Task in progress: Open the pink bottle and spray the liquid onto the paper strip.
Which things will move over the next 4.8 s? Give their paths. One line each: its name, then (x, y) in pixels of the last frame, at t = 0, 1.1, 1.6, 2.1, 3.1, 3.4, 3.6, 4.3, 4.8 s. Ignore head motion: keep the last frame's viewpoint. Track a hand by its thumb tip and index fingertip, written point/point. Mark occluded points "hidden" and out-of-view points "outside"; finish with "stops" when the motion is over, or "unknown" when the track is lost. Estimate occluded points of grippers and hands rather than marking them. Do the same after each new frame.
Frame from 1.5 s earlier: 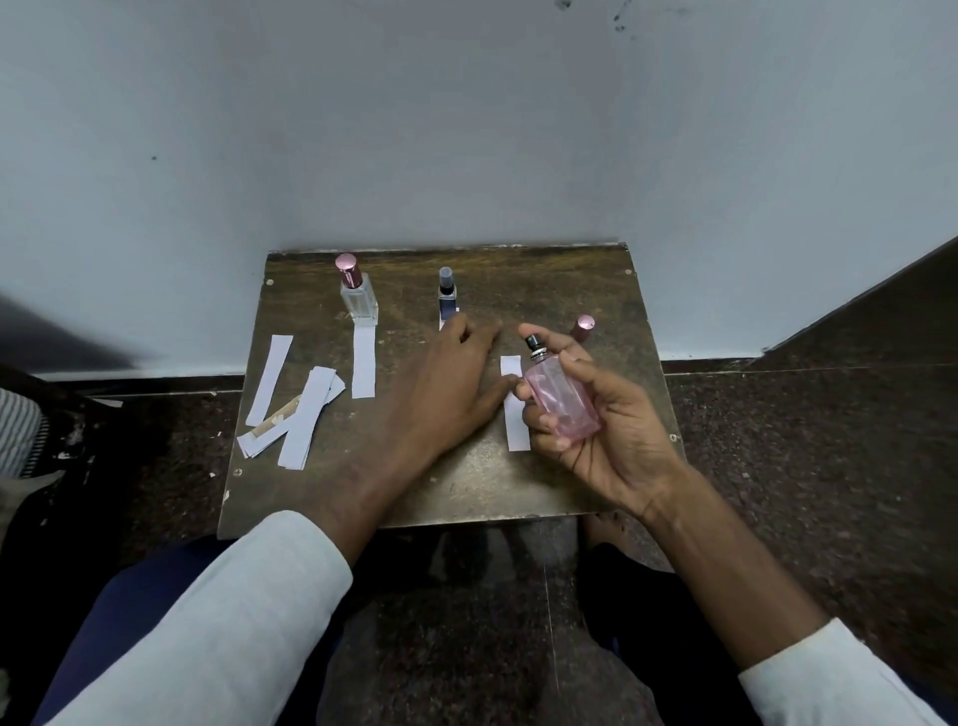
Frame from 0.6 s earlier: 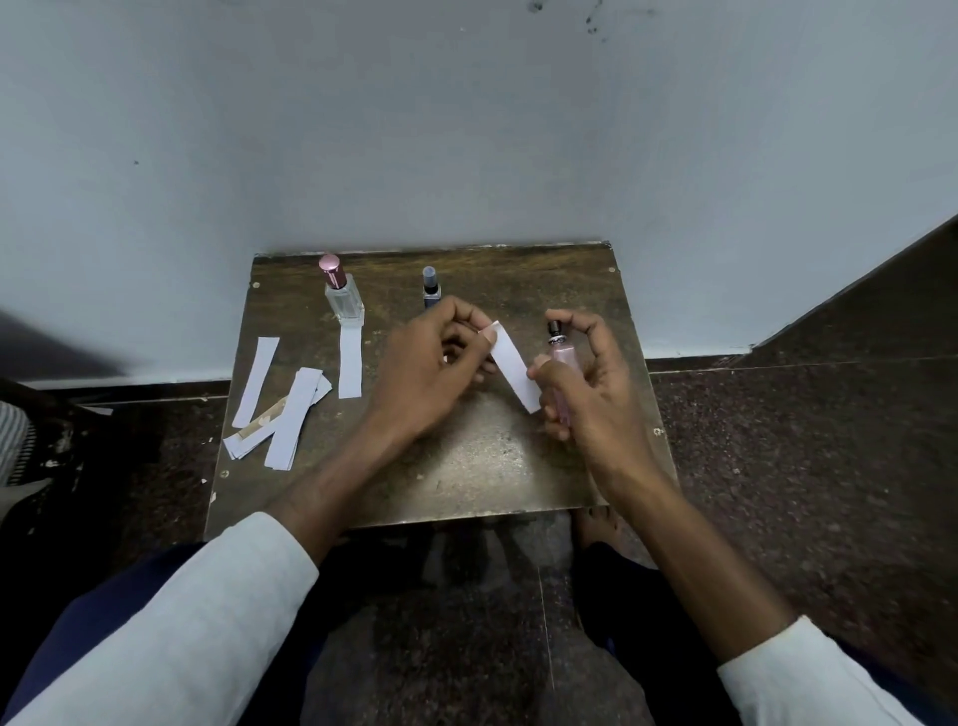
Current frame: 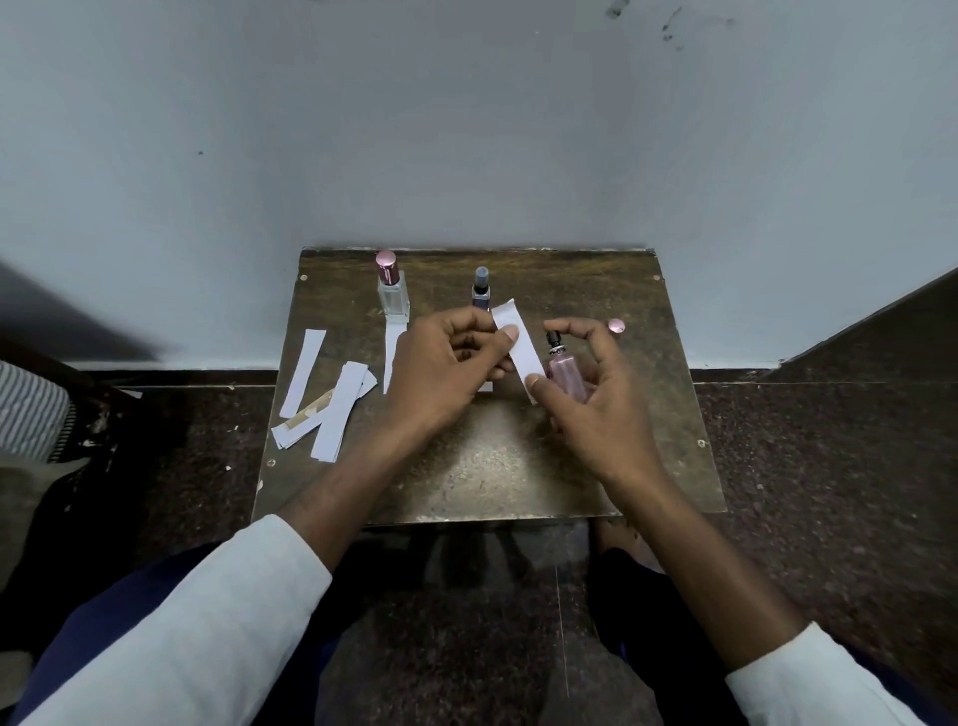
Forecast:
pink perfume bottle: (567, 374) (584, 370) (603, 371) (611, 386) (608, 381) (614, 374) (611, 367) (575, 321) (549, 293)
left hand: (510, 333)/(508, 336) (514, 327)/(529, 347) (503, 318)/(520, 329) (499, 319)/(513, 333) (513, 331)/(522, 358) (511, 327)/(520, 355) (513, 326)/(522, 354) (508, 323)/(507, 344) (513, 341)/(513, 357)
right hand: (529, 374)/(550, 325) (569, 348)/(560, 325) (587, 352)/(577, 322) (599, 367)/(589, 340) (600, 351)/(592, 324) (601, 352)/(600, 320) (578, 358)/(608, 309) (569, 313)/(582, 296) (550, 287)/(558, 259)

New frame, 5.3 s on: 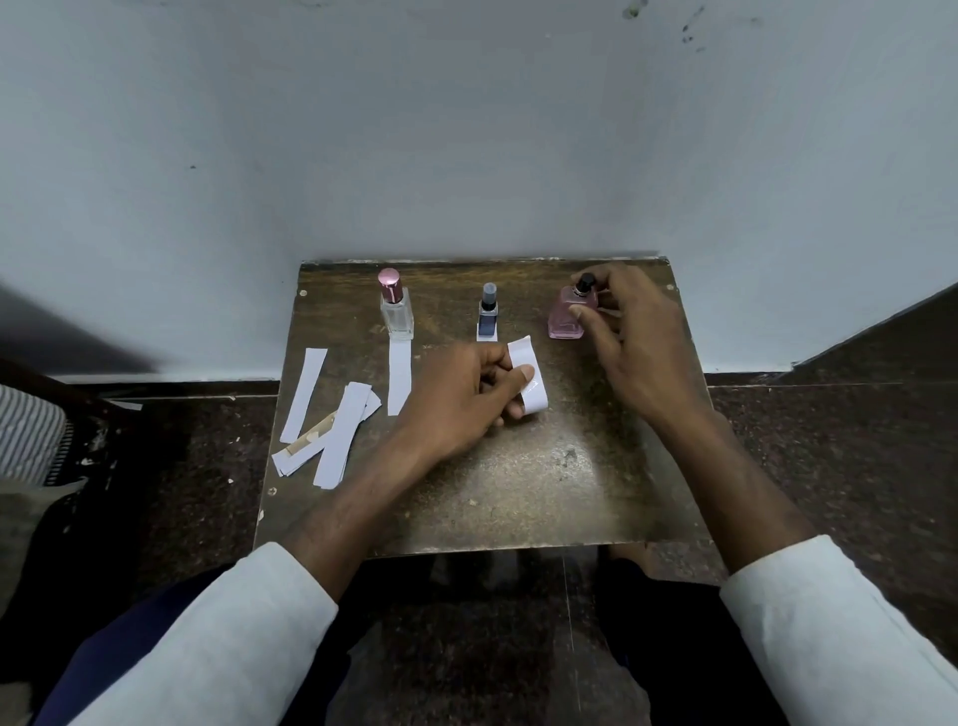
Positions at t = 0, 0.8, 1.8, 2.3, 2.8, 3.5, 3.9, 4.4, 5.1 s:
white paper strip: (530, 376) (551, 385) (529, 514) (260, 641) (537, 536) (348, 518) (573, 521) (590, 533) (546, 495)
left hand: (528, 366)/(527, 386) (548, 374)/(538, 394) (477, 509)/(471, 504) (391, 650)/(437, 582) (493, 552)/(495, 514) (497, 530)/(491, 515) (550, 514)/(540, 514) (554, 518)/(548, 524) (507, 486)/(504, 494)
right hand: (578, 306)/(580, 281) (558, 425)/(560, 423) (582, 522)/(581, 523) (672, 472)/(644, 492) (610, 488)/(622, 522) (601, 489)/(614, 517) stops

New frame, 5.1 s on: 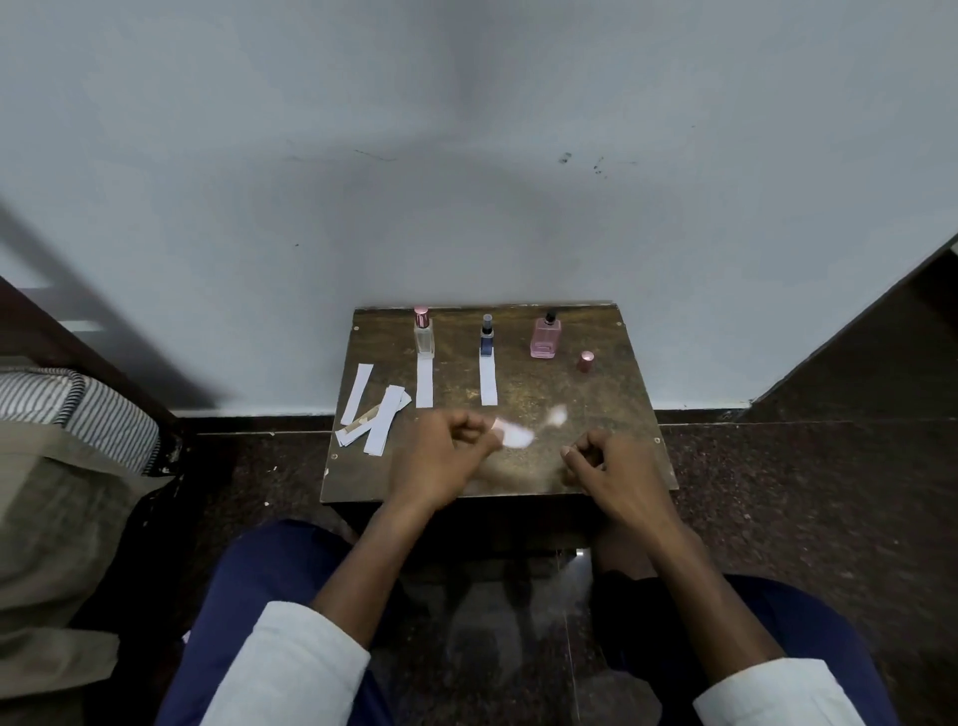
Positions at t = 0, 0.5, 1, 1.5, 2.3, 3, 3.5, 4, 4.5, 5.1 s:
white paper strip: (522, 434) (507, 461) (517, 466) (528, 465) (515, 428) (520, 426) (537, 450) (539, 437) (543, 422) (548, 422)
left hand: (497, 429)/(495, 434) (493, 445)/(486, 449) (507, 450)/(504, 450) (508, 440)/(505, 437) (480, 409)/(478, 409) (485, 420)/(482, 420) (469, 408)/(474, 418) (479, 451)/(467, 453) (470, 444)/(466, 450) (505, 421)/(514, 447)
right hand: (563, 447)/(569, 464) (565, 448)/(573, 467) (567, 432)/(562, 454) (538, 444)/(531, 491) (549, 444)/(548, 455) (555, 429)/(558, 430) (550, 469)/(559, 464) (570, 445)/(582, 444) (562, 430)/(575, 431) (555, 426)/(559, 423)

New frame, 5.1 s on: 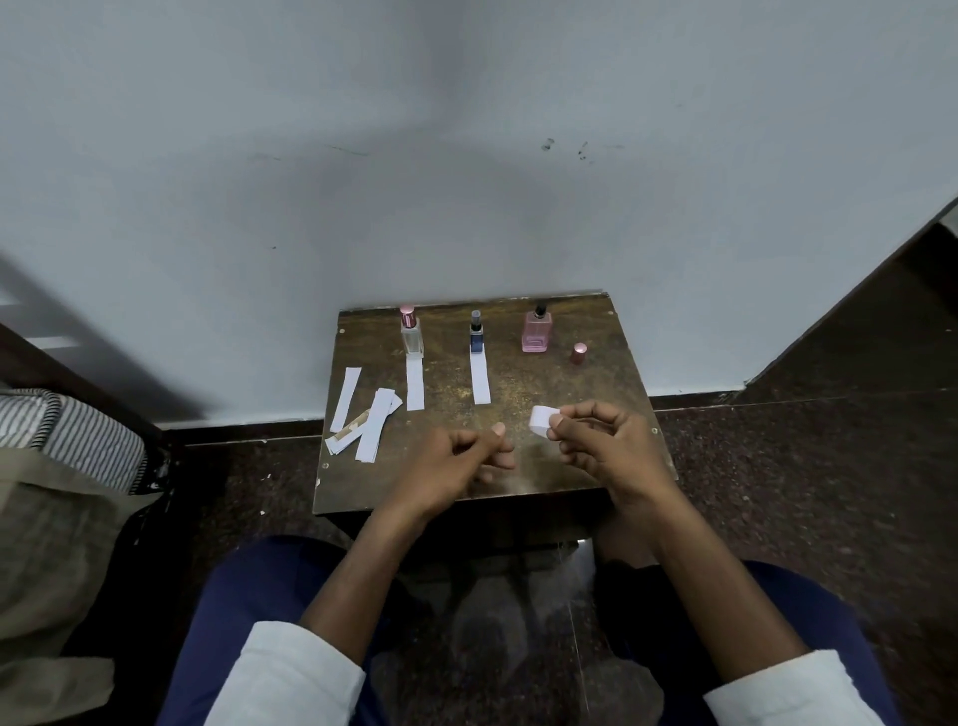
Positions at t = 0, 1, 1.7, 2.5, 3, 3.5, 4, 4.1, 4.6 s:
white paper strip: (543, 421) (510, 413) (519, 475) (534, 466) (534, 459) (530, 457) (514, 439) (512, 437) (518, 444)
left hand: (498, 421)/(510, 448) (488, 393)/(488, 400) (512, 453)/(505, 459) (538, 448)/(530, 464) (532, 449)/(528, 455) (524, 435)/(516, 445) (502, 414)/(499, 423) (499, 410)/(495, 421) (507, 420)/(503, 425)
right hand: (550, 425)/(554, 420) (542, 440)/(543, 437) (559, 443)/(566, 458) (564, 444)/(566, 460) (542, 423)/(534, 457) (529, 454)/(528, 453) (520, 478)/(524, 474) (520, 480)/(524, 479) (528, 458)/(532, 471)

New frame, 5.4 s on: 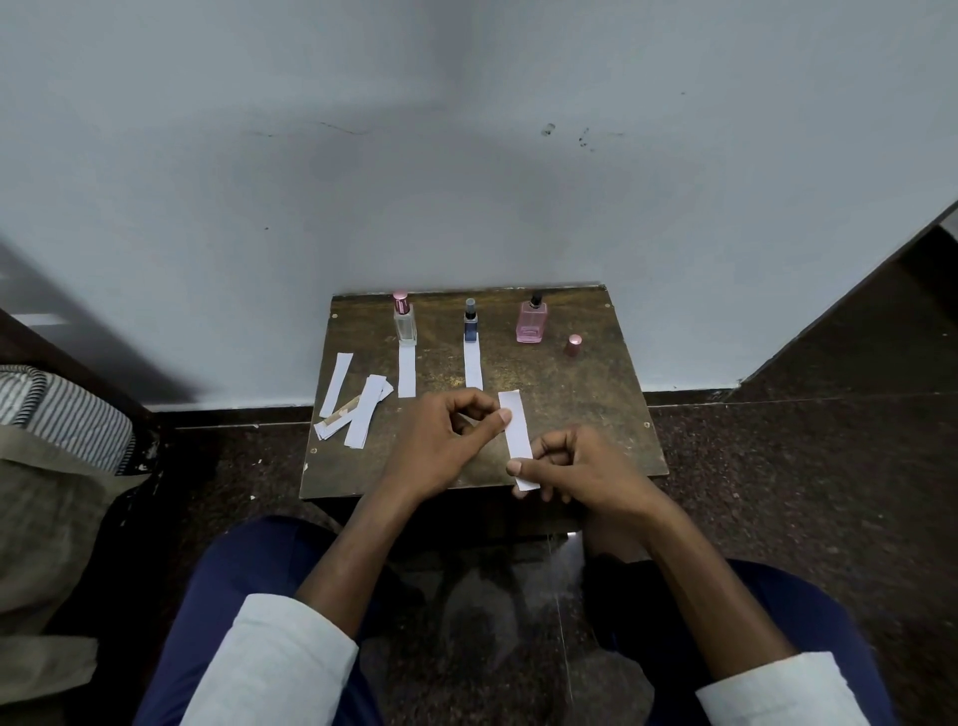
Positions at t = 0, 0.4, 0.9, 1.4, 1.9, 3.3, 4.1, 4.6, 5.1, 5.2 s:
white paper strip: (518, 439) (500, 425) (499, 388) (526, 407) (523, 418) (479, 413) (528, 448) (536, 397) (530, 378) (530, 380)
left hand: (507, 412)/(504, 422) (482, 402)/(487, 389) (489, 389)/(487, 378) (500, 407)/(494, 412) (491, 405)/(497, 405) (514, 441)/(506, 437) (512, 428)/(511, 417) (518, 370)/(522, 356) (516, 352)/(520, 340) (516, 355)/(519, 343)
right hand: (511, 461)/(521, 477) (513, 462)/(519, 474) (551, 407)/(545, 419) (553, 464)/(553, 475) (546, 464)/(558, 486) (548, 472)/(552, 484) (531, 424)/(512, 419) (542, 392)/(535, 383) (549, 367)/(550, 390) (563, 355)/(565, 371)

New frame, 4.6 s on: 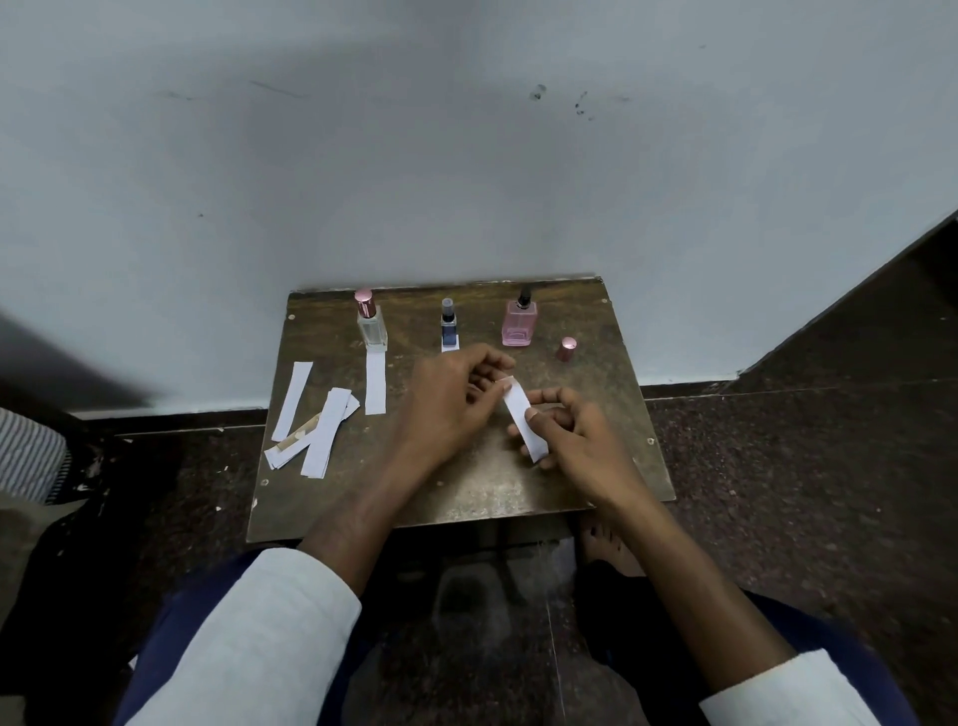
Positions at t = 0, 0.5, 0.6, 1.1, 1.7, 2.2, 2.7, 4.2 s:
white paper strip: (525, 419) (517, 391) (518, 393) (519, 391) (519, 391) (519, 391) (519, 391) (519, 370)
shiny pink bottle cap: (566, 347) (566, 347) (566, 347) (562, 339) (527, 286) stops
left hand: (504, 384)/(508, 367) (501, 359)/(506, 345) (501, 361)/(505, 347) (502, 346)/(497, 338) (522, 315)/(502, 281) (514, 319)/(512, 294) (502, 338)/(499, 320) (505, 342)/(500, 344)
right hand: (532, 410)/(524, 400) (539, 377)/(540, 403) (555, 364)/(558, 382) (560, 343)/(569, 328) (534, 287)/(540, 276) (527, 302)/(532, 291) (517, 314)/(543, 266) (531, 319)/(531, 295)

